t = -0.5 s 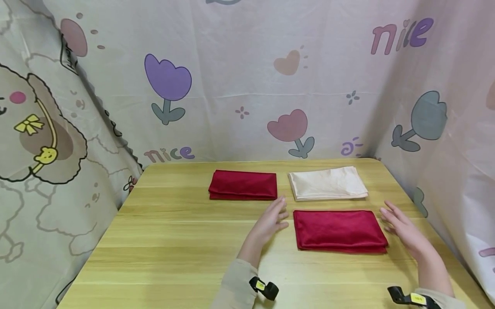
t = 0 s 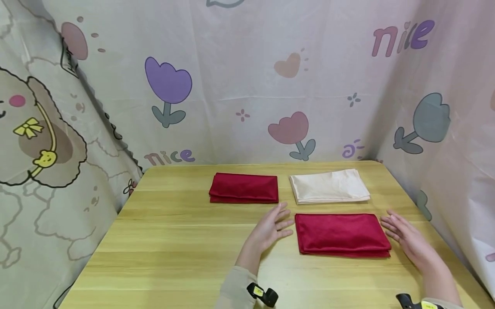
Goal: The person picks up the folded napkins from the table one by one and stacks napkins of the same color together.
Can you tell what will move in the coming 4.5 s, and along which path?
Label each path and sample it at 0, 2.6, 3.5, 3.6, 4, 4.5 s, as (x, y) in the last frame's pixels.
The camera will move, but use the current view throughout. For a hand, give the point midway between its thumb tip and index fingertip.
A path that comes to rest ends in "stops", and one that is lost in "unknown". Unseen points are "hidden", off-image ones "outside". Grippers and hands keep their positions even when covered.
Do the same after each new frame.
left hand: (280, 205) (300, 220) (313, 235) (313, 237) (313, 241) (309, 236)
right hand: (390, 216) (372, 217) (357, 226) (356, 227) (356, 231) (356, 231)

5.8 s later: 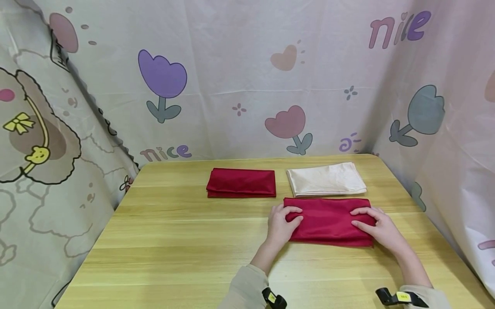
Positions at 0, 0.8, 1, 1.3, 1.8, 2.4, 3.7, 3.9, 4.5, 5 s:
folded red napkin: (328, 221) (325, 217) (323, 217) (320, 216) (317, 215) (312, 213) (300, 209) (299, 208) (294, 207) (290, 205)
left hand: (299, 216) (295, 213) (294, 212) (291, 212) (287, 210) (282, 208) (271, 203) (269, 202) (265, 200) (261, 198)
right hand: (349, 220) (346, 218) (345, 217) (343, 217) (339, 216) (334, 214) (322, 210) (320, 209) (315, 207) (310, 204)

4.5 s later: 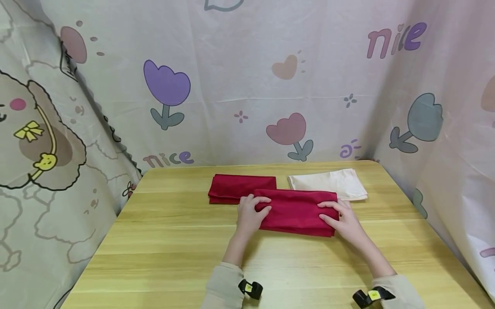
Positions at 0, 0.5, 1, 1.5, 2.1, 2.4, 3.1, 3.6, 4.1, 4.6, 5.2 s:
folded red napkin: (295, 212) (291, 210) (287, 207) (283, 207) (278, 206) (276, 206) (270, 205) (266, 204) (262, 202) (259, 199) (255, 198)
left hand: (266, 206) (263, 204) (260, 202) (256, 201) (251, 200) (249, 200) (243, 200) (239, 200) (233, 198) (230, 194) (226, 193)
right hand: (316, 212) (311, 210) (308, 208) (304, 207) (298, 205) (296, 205) (289, 205) (285, 203) (280, 202) (277, 200) (274, 198)

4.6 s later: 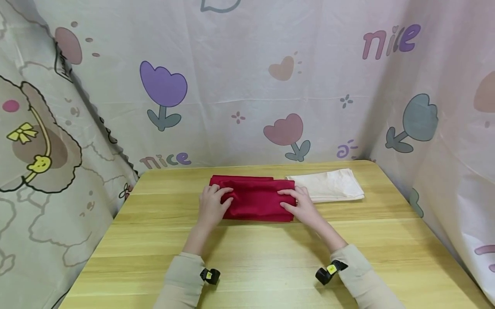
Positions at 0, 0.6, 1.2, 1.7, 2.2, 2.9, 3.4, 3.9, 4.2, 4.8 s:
folded red napkin: (256, 200) (252, 199) (249, 197) (248, 193) (247, 193) (245, 189) (245, 185) stops
left hand: (227, 195) (223, 194) (221, 192) (219, 189) (218, 188) (216, 185) (217, 180) stops
right hand: (275, 200) (271, 198) (268, 197) (265, 194) (264, 193) (262, 190) (262, 185) stops

